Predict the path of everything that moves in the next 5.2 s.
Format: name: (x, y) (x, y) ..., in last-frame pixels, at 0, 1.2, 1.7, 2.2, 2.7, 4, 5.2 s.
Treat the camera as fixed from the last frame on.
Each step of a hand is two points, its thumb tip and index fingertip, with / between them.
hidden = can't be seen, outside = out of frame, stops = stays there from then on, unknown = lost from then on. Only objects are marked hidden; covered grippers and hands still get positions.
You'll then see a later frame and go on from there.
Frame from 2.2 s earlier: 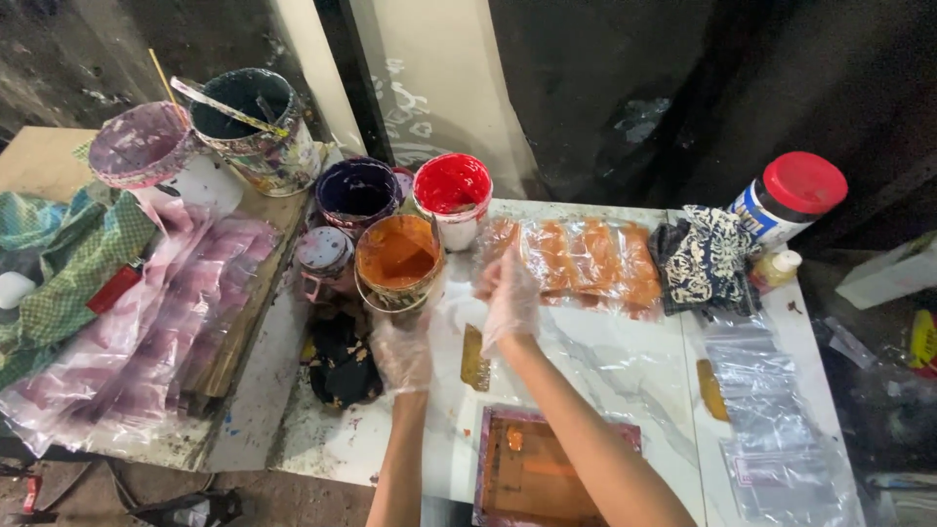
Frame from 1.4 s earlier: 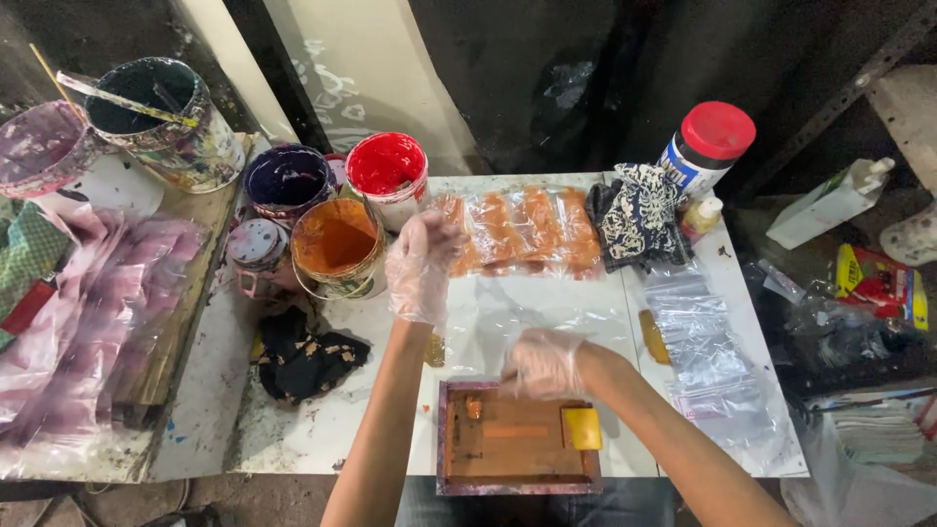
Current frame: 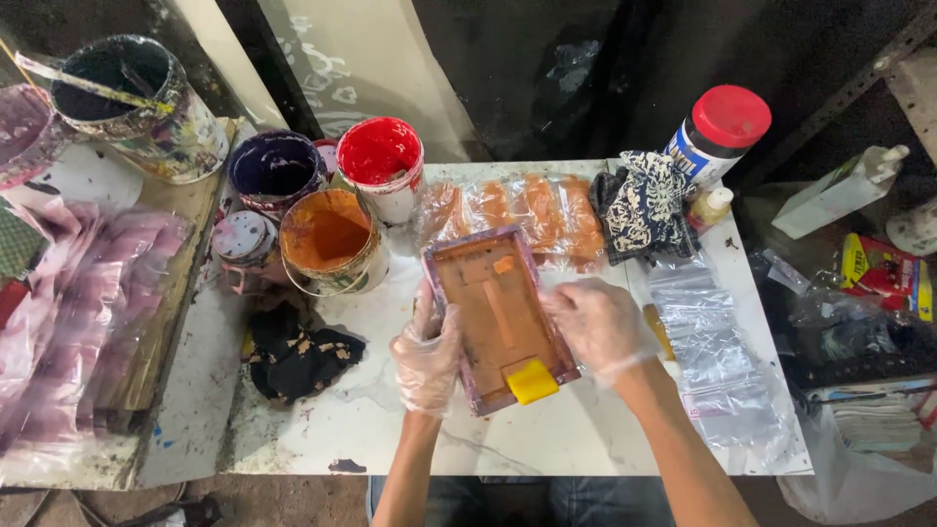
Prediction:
purple wooden screen-printing frame with orange ink: (498, 319) (516, 336) (547, 314) (578, 288) (454, 346) (490, 328) (540, 267)
small yellow squeegee: (530, 381) (543, 278) (604, 253) (655, 224) (478, 289) (523, 270) (557, 196)
clear plastic strip: (537, 320) (537, 320) (537, 320) (537, 320) (537, 320) hidden (508, 323)
left hand: (470, 310)/(441, 281) (480, 326)/(456, 287) (506, 294)/(487, 246) (532, 249)/(523, 198) (410, 331)/(400, 306) (452, 315)/(441, 277) (427, 327)/(441, 308)
right hand: (547, 304)/(553, 302) (552, 283)/(558, 287) (608, 262)/(615, 258) (658, 235)/(660, 237) (479, 297)/(491, 288) (533, 272)/(538, 267) (571, 266)/(576, 269)

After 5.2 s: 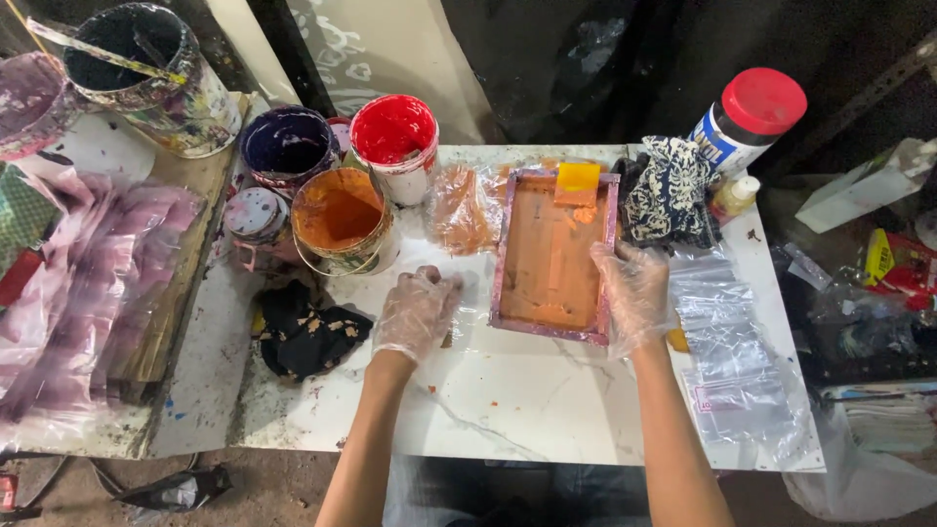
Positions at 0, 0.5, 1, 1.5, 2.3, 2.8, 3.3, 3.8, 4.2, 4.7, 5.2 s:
purple wooden screen-printing frame with orange ink: (555, 255) (557, 253) (550, 257) (495, 298) (520, 289) (503, 301) (451, 329) stops
small yellow squeegee: (577, 181) (577, 181) (577, 181) (577, 181) (549, 217) (546, 226) (474, 272) stops
left hand: (438, 311)/(452, 293) (454, 300)/(453, 296) (439, 276)/(444, 260) (452, 286)/(437, 255) (472, 272)/(462, 231) (465, 299)/(457, 261) (414, 343)/(411, 303) (422, 329)/(409, 296) (418, 323)/(404, 293) stops
right hand: (587, 254)/(592, 258) (588, 254)/(595, 263) (586, 256)/(592, 262) (523, 292)/(534, 283) (553, 228)/(562, 220) (540, 233)/(545, 238) (475, 272)/(481, 273) stops

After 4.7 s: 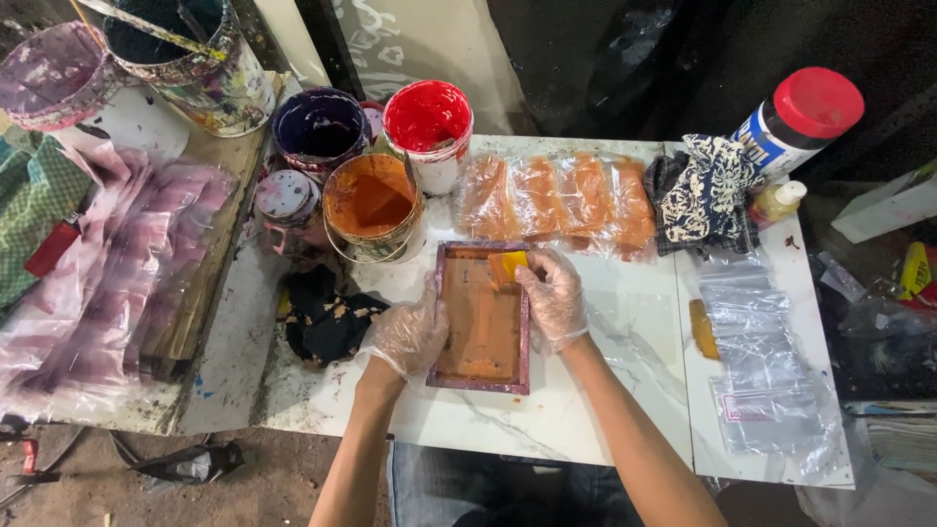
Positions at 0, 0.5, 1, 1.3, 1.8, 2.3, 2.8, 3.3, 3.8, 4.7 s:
small yellow squeegee: (508, 266) (506, 269) (505, 270) (505, 270) (499, 261) (475, 269) (476, 264) (474, 273) (465, 343) (475, 296)
right hand: (511, 267)/(515, 269) (509, 270)/(513, 271) (512, 273)/(517, 272) (512, 273)/(517, 273) (496, 273)/(502, 266) (489, 284)/(490, 283) (487, 273)/(493, 274) (486, 283)/(492, 285) (475, 348)/(478, 365) (490, 302)/(488, 307)

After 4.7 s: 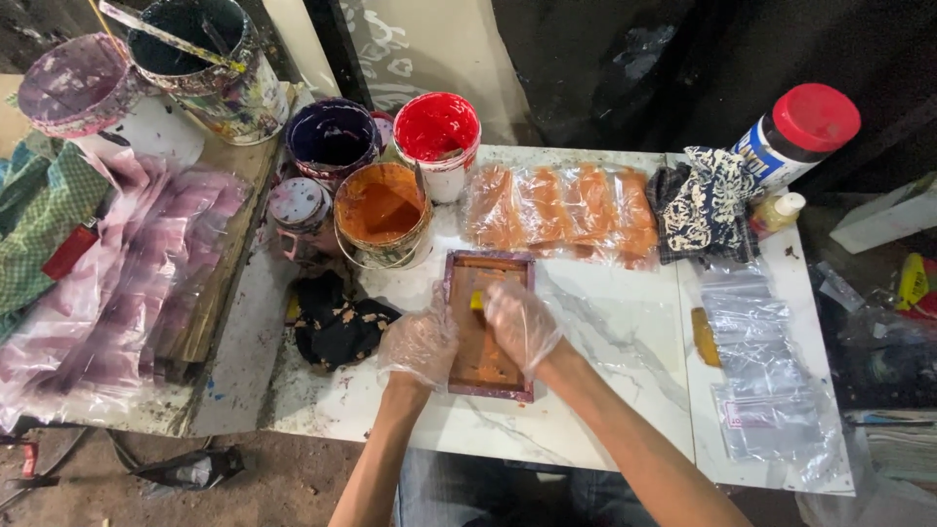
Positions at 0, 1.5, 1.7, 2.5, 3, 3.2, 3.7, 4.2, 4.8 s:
small yellow squeegee: (479, 300) (474, 369) (472, 362) (465, 363) (478, 282) (476, 297) (472, 360) (473, 293) (471, 318)
right hand: (494, 306)/(492, 311) (486, 380)/(485, 382) (488, 364)/(481, 357) (479, 366)/(475, 367) (485, 291)/(487, 291) (484, 301)/(485, 303) (474, 363)/(477, 363) (477, 301)/(479, 301) (468, 325)/(476, 323)

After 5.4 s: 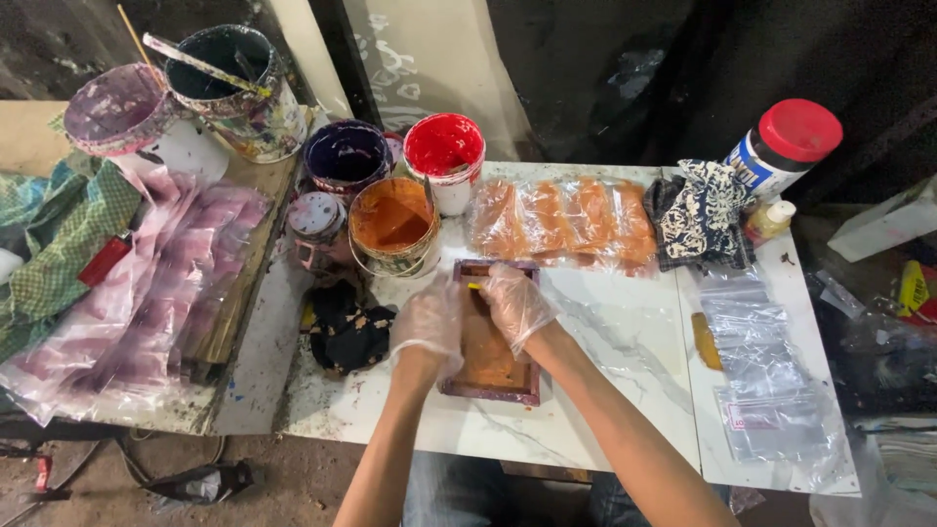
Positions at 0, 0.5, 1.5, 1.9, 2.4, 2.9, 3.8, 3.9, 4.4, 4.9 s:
purple wooden screen-printing frame with orange ink: (492, 331) (489, 327) (490, 329) (491, 330) (490, 328) (493, 325) (492, 325) (493, 328) (481, 326) (419, 353)
small yellow squeegee: (476, 285) (474, 320) (481, 340) (490, 289) (482, 338) (506, 281) (504, 252) stops
left hand: (463, 333)/(458, 288) (455, 278)/(451, 282) (458, 276)/(450, 287) (461, 285)/(452, 303) (460, 277)/(451, 295) (465, 272)/(455, 283) (473, 324)/(452, 299) (471, 312)/(446, 312) (452, 309)/(440, 297) (373, 336)/(357, 314)
right hand: (488, 301)/(487, 303) (484, 324)/(482, 330) (484, 349)/(486, 349) (488, 304)/(493, 298) (489, 347)/(488, 345) (504, 292)/(505, 302) (597, 263)/(578, 234) (596, 267)/(579, 235) (571, 288)/(567, 252) (608, 266)/(584, 227)

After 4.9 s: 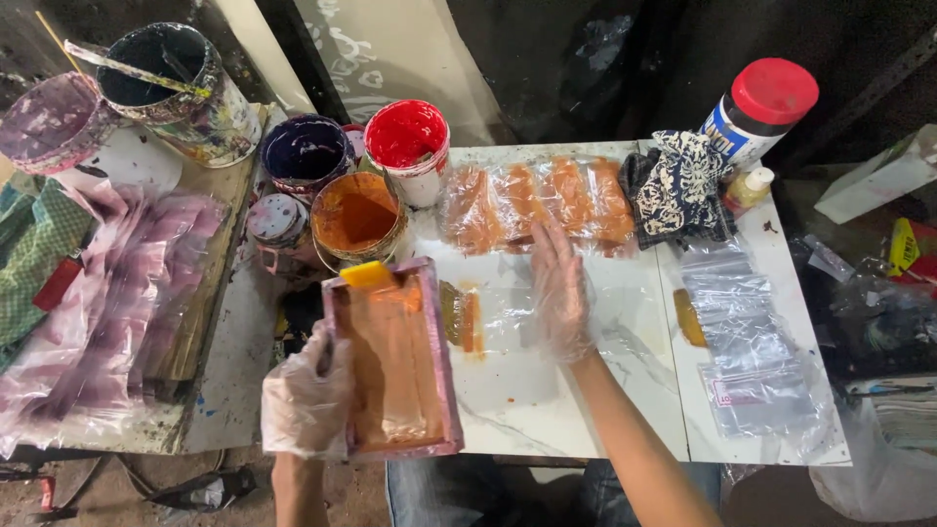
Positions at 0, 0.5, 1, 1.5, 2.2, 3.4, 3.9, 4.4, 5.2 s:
purple wooden screen-printing frame with orange ink: (392, 360) (380, 358) (393, 360) (506, 338) (580, 287) (509, 328) stops
small yellow squeegee: (367, 277) (367, 277) (367, 277) (511, 254) (633, 206) (528, 259) stops
left hand: (342, 347)/(326, 324) (330, 347)/(308, 329) (345, 347)/(324, 326) (468, 303)/(455, 280) (536, 266)/(528, 246) (471, 310)/(458, 300) (474, 307)/(460, 291) stops
right hand: (578, 258)/(554, 217) (497, 294)/(491, 292) (496, 274)/(492, 277) (511, 250)/(508, 241) (635, 204)/(641, 201) (535, 254)/(536, 249) stops

